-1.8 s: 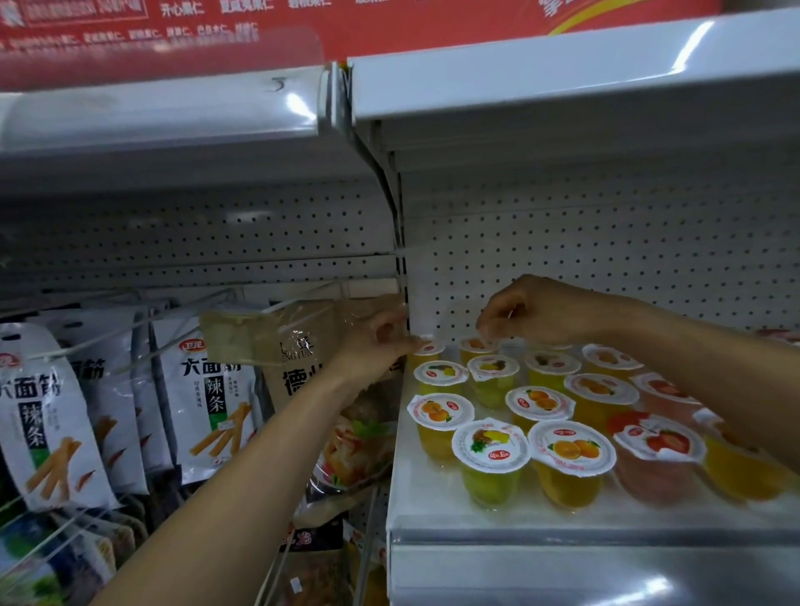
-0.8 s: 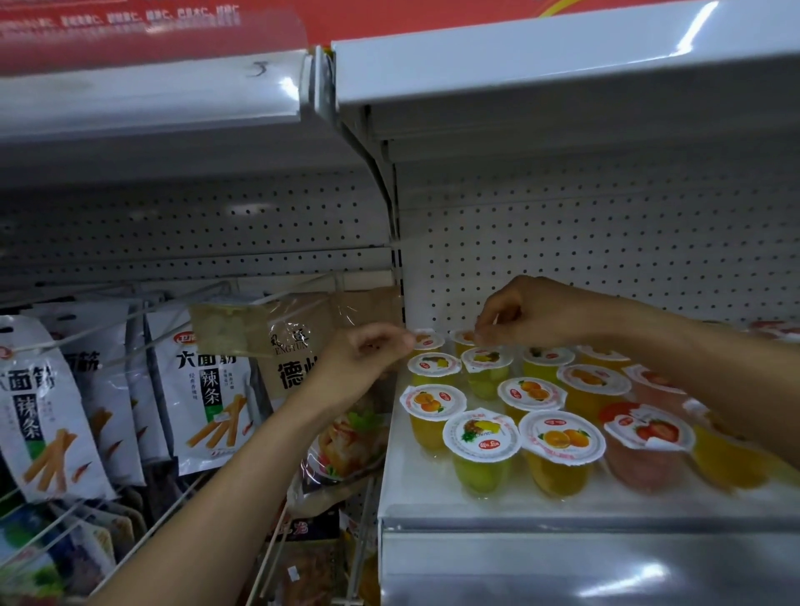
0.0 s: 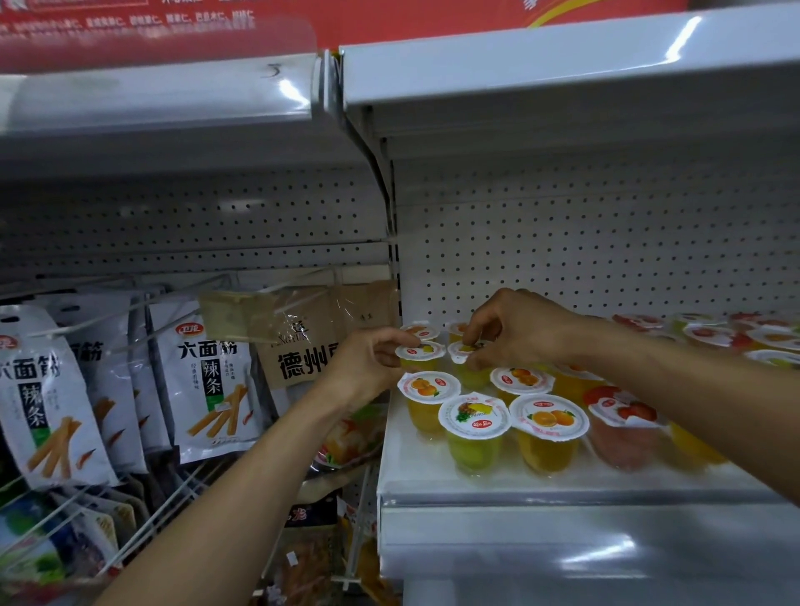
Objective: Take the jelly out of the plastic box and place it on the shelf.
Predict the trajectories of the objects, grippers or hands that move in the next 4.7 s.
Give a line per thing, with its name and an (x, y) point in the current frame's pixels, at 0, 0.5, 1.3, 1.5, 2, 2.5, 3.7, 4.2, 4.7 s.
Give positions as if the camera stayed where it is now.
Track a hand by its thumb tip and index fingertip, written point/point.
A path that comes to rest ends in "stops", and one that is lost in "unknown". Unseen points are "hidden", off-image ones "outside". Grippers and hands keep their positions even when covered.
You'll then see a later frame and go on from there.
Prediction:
orange jelly cup: (428, 400) (428, 400) (422, 396) (417, 391) (417, 383) stops
orange jelly cup: (521, 384) (521, 384) (508, 384) (482, 380) stops
green jelly cup: (474, 430) (474, 430) (474, 430) (474, 430) (474, 430) (473, 431) (420, 434) (426, 431) (426, 431)
orange jelly cup: (549, 432) (549, 432) (549, 432) (549, 432) (549, 432) (541, 431) (495, 435) stops
left hand: (416, 377)/(422, 345) (391, 381)/(401, 363) (436, 417)/(412, 360) (430, 415)/(408, 366) (407, 391)/(387, 350) (501, 452)/(446, 382) (454, 479)/(396, 382) (505, 469)/(478, 382) (606, 464)/(551, 359)
right hand: (460, 366)/(460, 347) (508, 354)/(491, 341) (488, 390)/(498, 375) (465, 383)/(483, 379) (481, 348)/(484, 362) (549, 463)/(545, 406) (479, 470)/(485, 392) (646, 464)/(635, 399) (668, 456)/(645, 393)

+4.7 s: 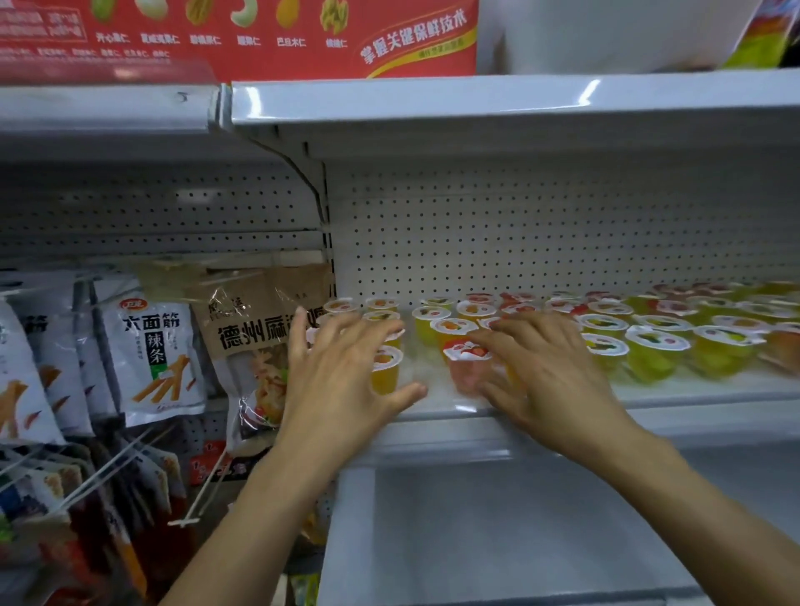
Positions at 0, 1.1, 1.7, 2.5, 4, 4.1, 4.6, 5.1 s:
pink strawberry jelly cup: (469, 365) (430, 372) stops
green jelly cup: hidden hidden (440, 304) (414, 304) stops
orange jelly cup: (452, 332) (452, 332) (452, 332) (452, 332) (449, 332) (441, 333) (421, 334) (435, 332)
left hand: (435, 380)/(409, 312) (378, 310)/(384, 301) (398, 300)/(389, 288) (390, 293)/(389, 286) (385, 336)/(392, 325) (385, 335)/(393, 327) (387, 336)/(394, 332) (453, 394)/(453, 343)
right hand: (486, 379)/(482, 339) (456, 310)/(445, 295) (422, 303)/(433, 300) (407, 289)/(409, 290) (448, 346)/(432, 322) (440, 347)/(431, 325) (420, 340)/(415, 331) (509, 362)/(499, 335)

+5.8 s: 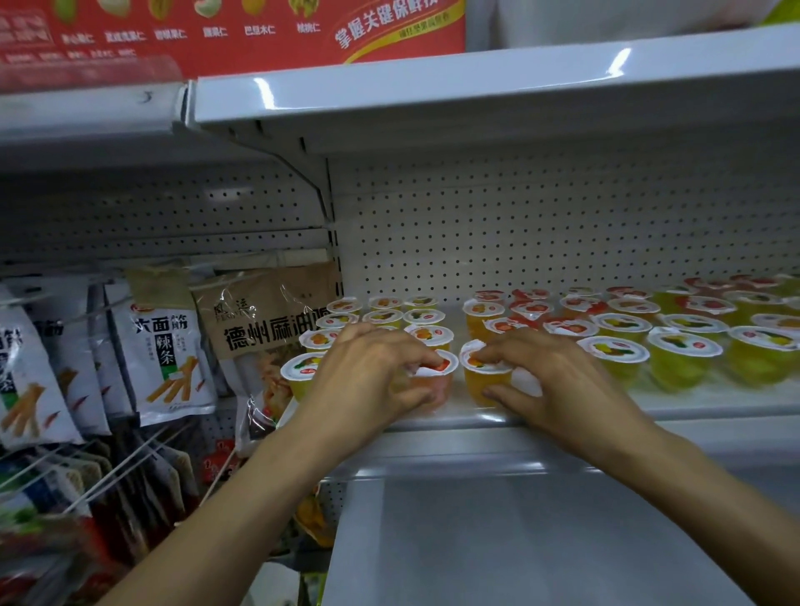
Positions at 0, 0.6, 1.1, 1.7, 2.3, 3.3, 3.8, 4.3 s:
pink strawberry jelly cup: (505, 329) (505, 329) (481, 335) stops
orange jelly cup: (482, 316) (482, 316) (482, 316) (482, 316) (464, 315) stops
pink strawberry jelly cup: (489, 297) (489, 297) (489, 297) (489, 297) hidden (468, 302) (464, 301) (459, 300)
left hand: (449, 396)/(447, 370) (445, 326)/(435, 333) (442, 341)/(445, 340) (431, 302)/(434, 307) (422, 313)/(414, 330) (425, 298)/(432, 300) (423, 299)/(431, 300) (442, 287)/(450, 283)
right hand: (483, 399)/(474, 366) (521, 334)/(502, 311) (491, 340)/(480, 326) (516, 300)/(485, 299) (498, 302)/(457, 313) (462, 292)/(463, 295) (473, 308)/(456, 295) (503, 259)/(485, 250)

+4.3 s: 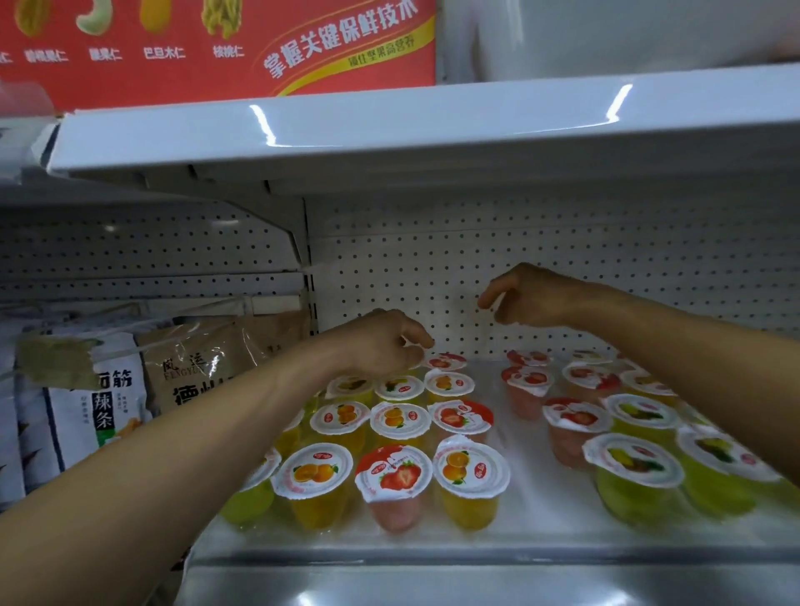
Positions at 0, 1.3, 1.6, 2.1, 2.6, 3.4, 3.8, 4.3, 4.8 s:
pink strawberry jelly cup: (528, 390) (527, 383) (496, 371) (487, 370) (492, 370) (516, 364) (530, 361) hidden hidden
pink strawberry jelly cup: (529, 360) hidden (546, 363) (540, 365) (538, 366) (552, 363) (560, 361) (560, 361) hidden
pink strawberry jelly cup: (576, 429) (576, 429) (576, 429) (576, 429) (576, 429) (583, 425) (517, 398) (508, 393) (525, 410)
pink strawberry jelly cup: (590, 381) (590, 381) (590, 381) (590, 381) (590, 381) (576, 386) (568, 388) (550, 389) (570, 392)
left hand: (425, 351)/(435, 345) (536, 391)/(536, 361) (505, 378)/(507, 345) (495, 375)/(493, 355) (489, 378)/(491, 351) (584, 443)/(598, 411) (532, 420)/(525, 371) (513, 406)/(508, 366) (585, 397)/(572, 386)
right hand: (497, 318)/(477, 306) (531, 370)/(518, 359) (538, 364)/(526, 356) (528, 365)/(517, 359) (526, 366)/(512, 358) (579, 391)/(579, 369) (571, 396)/(557, 372) (549, 394)/(543, 381) (604, 391)/(584, 382)

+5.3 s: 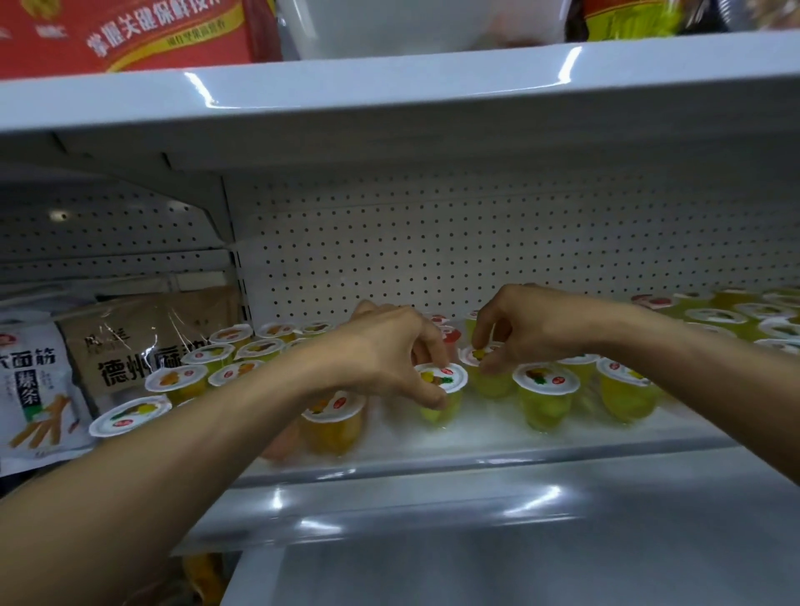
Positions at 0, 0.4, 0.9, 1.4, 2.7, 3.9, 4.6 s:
green jelly cup: (439, 390) (400, 378) (400, 372) hidden (401, 362) stops
green jelly cup: (488, 369) (454, 371) (448, 368) hidden (449, 357) stops
green jelly cup: (545, 392) (545, 392) (545, 392) (545, 392) (545, 392) (395, 401) (396, 409)
green jelly cup: (628, 387) (628, 387) (623, 394) (619, 400) (480, 396) (456, 395) (450, 400)
left hand: (451, 400)/(447, 368) (405, 374)/(413, 353) (396, 372)/(396, 352) (542, 394)/(526, 351) (418, 431)/(392, 352) (423, 410)/(404, 361) (525, 339)/(524, 317)
right hand: (474, 372)/(474, 351) (443, 371)/(446, 357) (440, 363)/(440, 353) (566, 367)/(546, 342) (474, 419)/(472, 382) (452, 416)/(451, 377) (560, 369)/(551, 342)

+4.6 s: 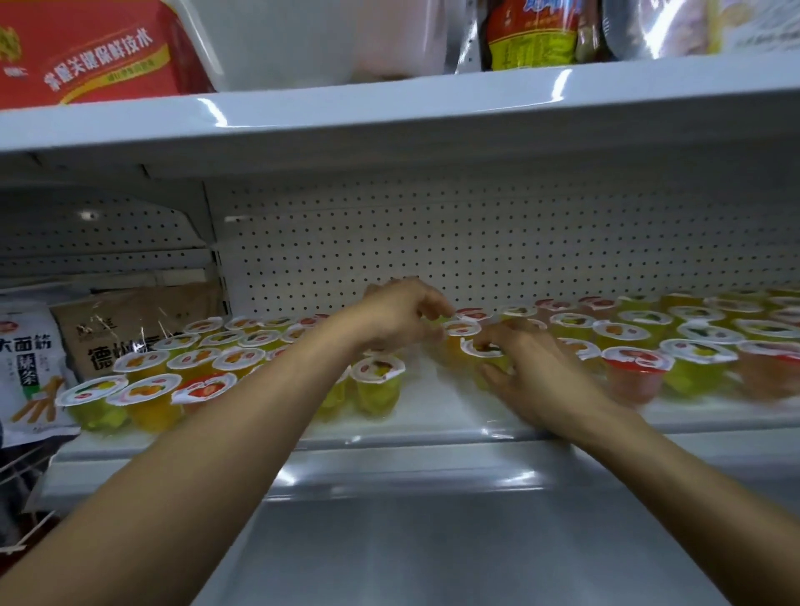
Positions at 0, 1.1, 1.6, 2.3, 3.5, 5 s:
orange jelly cup: (458, 340) (434, 380) stops
green jelly cup: (488, 359) (490, 376) stops
green jelly cup: (433, 322) (433, 322) (433, 322) (433, 325) (434, 347) (430, 355)
pink strawberry jelly cup: (471, 315) (471, 315) (471, 315) (468, 324) (474, 346) (477, 349)
pink strawberry jelly cup: (524, 334) (524, 334) (524, 334) (524, 334) (524, 334) (424, 323)
green jelly cup: (518, 314) (518, 314) hidden hidden hidden (466, 313)
left hand: (449, 334)/(454, 314) (442, 390)/(439, 355) (450, 327)/(440, 320) (434, 328)/(438, 313) (430, 348)/(440, 336) (427, 329)/(432, 313)
right hand: (475, 361)/(473, 336) (486, 376)/(478, 357) (493, 331)/(487, 325) (461, 333)/(459, 320) (482, 334)/(465, 332) (460, 317)/(451, 301)

